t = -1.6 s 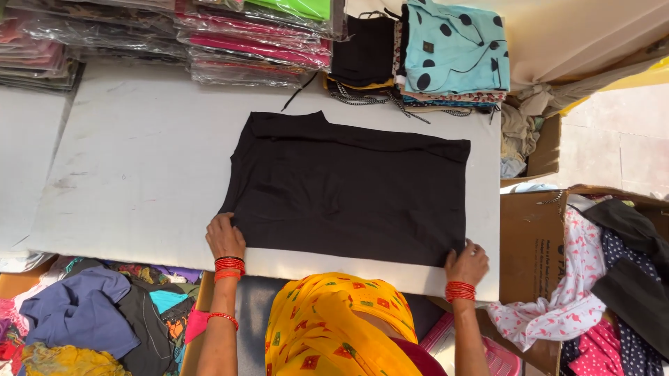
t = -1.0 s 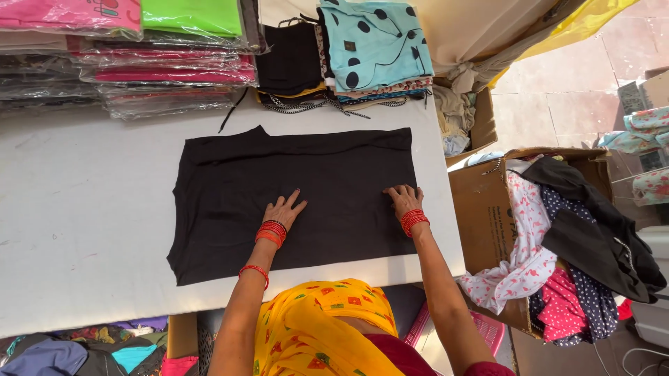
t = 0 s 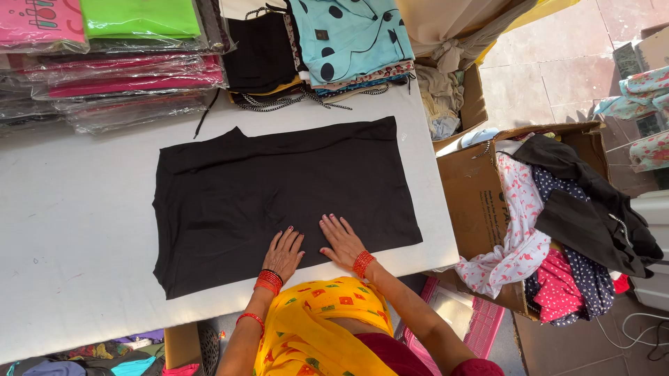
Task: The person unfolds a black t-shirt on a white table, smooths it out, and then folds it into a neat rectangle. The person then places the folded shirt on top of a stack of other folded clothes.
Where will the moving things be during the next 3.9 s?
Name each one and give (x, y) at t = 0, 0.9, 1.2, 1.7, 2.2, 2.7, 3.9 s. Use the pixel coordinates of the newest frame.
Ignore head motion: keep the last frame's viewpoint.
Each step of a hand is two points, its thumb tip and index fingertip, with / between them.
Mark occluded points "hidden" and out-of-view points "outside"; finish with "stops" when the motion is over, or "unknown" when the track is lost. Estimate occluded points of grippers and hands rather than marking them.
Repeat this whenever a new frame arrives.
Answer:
black t-shirt: (282, 203) (282, 203) (282, 203) (282, 203) (282, 203) (294, 218) (288, 214)
left hand: (302, 251)/(300, 234) (298, 245)/(292, 223) (263, 266)/(249, 245) (188, 279)/(164, 266) (218, 246)/(237, 245) (187, 249)/(221, 245) (208, 232)/(200, 234)
right hand: (323, 246)/(325, 218) (400, 209)/(416, 191) (343, 240)/(349, 216) (394, 213)/(410, 198) (273, 194)/(288, 181) (300, 261)/(287, 264) (287, 228)/(287, 220)

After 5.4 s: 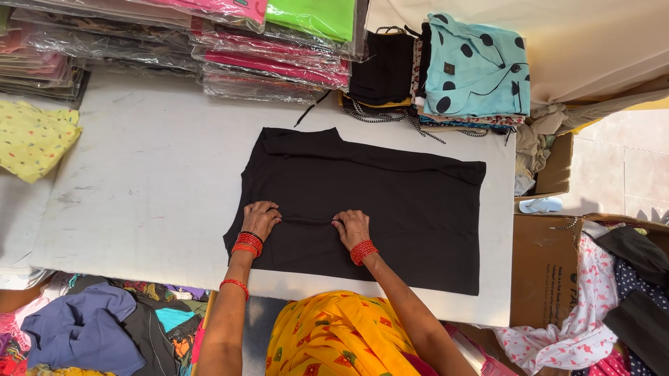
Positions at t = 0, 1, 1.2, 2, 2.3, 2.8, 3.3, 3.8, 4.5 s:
black t-shirt: (358, 214) (359, 214) (361, 208) (361, 208) (361, 208) (361, 208) (361, 208) (362, 213) (376, 210)
left hand: (279, 219)/(279, 215) (282, 197)/(281, 187) (310, 231)/(306, 211) (302, 211)/(295, 190) (319, 231)/(314, 208) (281, 234)/(266, 216) (305, 162)/(306, 144) (314, 151)/(314, 136) (306, 146)/(300, 142)
right hand: (334, 221)/(335, 218) (338, 228)/(345, 212) (317, 262)/(320, 233) (451, 247)/(472, 238) (372, 252)/(391, 233) (466, 240)/(481, 224) (453, 188)/(458, 172) (464, 185)/(456, 166) (483, 179)/(477, 170)

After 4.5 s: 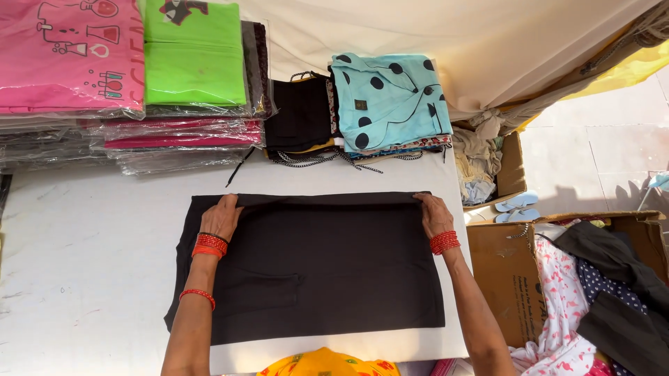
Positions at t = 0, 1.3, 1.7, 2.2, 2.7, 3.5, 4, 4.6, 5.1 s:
black t-shirt: (310, 265) (309, 281) (313, 275) (311, 273) (310, 273) (311, 279) (315, 277) (319, 282) (313, 284)
left hand: (239, 206)/(232, 204) (213, 256)/(207, 254) (180, 219)/(175, 222) (191, 224)/(184, 227) (190, 219)/(186, 220) (188, 237)/(185, 233) (257, 308)/(234, 281) (193, 312)/(187, 295) (201, 300)/(197, 304)
right hand: (425, 203)/(417, 196) (408, 254)/(402, 237) (393, 253)/(395, 235) (393, 253)/(395, 234) (393, 253)/(395, 235) (398, 256)/(398, 238) (398, 255)/(399, 238) (280, 300)/(259, 293) (278, 299)/(264, 294)

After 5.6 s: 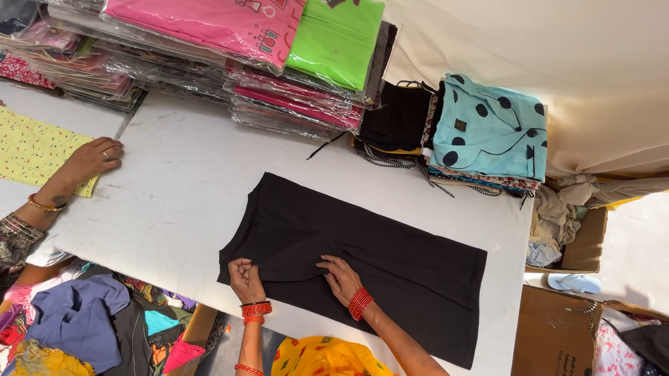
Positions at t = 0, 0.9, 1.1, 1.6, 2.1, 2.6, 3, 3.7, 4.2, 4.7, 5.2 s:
left hand: (253, 264)/(251, 263) (270, 198)/(271, 194) (267, 204)/(263, 196) (271, 233)/(265, 225) (291, 211)/(288, 198) (300, 195)/(291, 175) (292, 182)/(283, 164) stops
right hand: (327, 274)/(319, 266) (354, 240)/(346, 243) (353, 235)/(345, 243) (343, 240)/(346, 241) (325, 239)/(334, 221) (316, 249)/(321, 223) (316, 250)/(324, 226) (490, 253)/(510, 242) (478, 247)/(495, 255) (491, 252)/(498, 257) (399, 229)/(419, 213)

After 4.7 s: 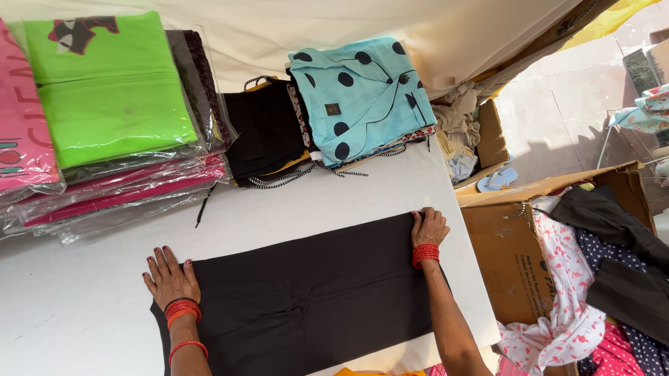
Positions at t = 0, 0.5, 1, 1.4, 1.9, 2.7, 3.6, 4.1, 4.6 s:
black t-shirt: (300, 304) (300, 303) (300, 303) (300, 303) (300, 303) (300, 303) (300, 303) (304, 301) (300, 325)
left hand: (187, 260)/(165, 246) (188, 259)/(165, 246) (187, 260)/(165, 245) (217, 253)/(190, 233) (262, 284)/(249, 263) (319, 307)/(304, 283) (344, 364)/(341, 337) (304, 322)/(306, 296) (292, 306)/(307, 281)
right hand: (415, 210)/(423, 211) (326, 241)/(335, 214) (421, 204)/(437, 186) (352, 235)/(374, 211) (416, 247)/(430, 226) (377, 287)/(388, 261) (417, 263)/(439, 263) (418, 263)/(437, 253) (410, 284)/(404, 265)

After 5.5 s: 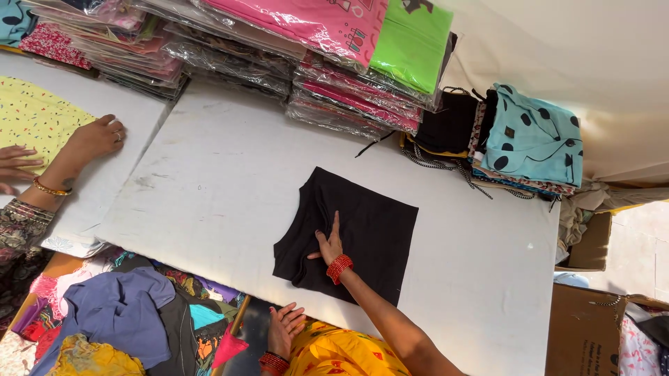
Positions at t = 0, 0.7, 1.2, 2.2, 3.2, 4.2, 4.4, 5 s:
black t-shirt: (347, 239) (350, 239) (355, 242) (349, 246) (398, 198) (418, 253) (422, 250) (422, 250)
left hand: (270, 306)/(294, 302) (284, 265)/(285, 257) (321, 183)/(327, 174) (342, 207)/(340, 186) (360, 163)/(357, 154) (350, 287)/(363, 286) (335, 275)/(343, 266) (359, 283)/(351, 283)
right hand: (318, 231)/(341, 211) (380, 210)/(385, 198) (410, 210)/(413, 203) (381, 233)/(396, 215) (472, 207)/(474, 201) (478, 323)/(467, 306) (484, 327)/(476, 305) (448, 305)/(466, 287)

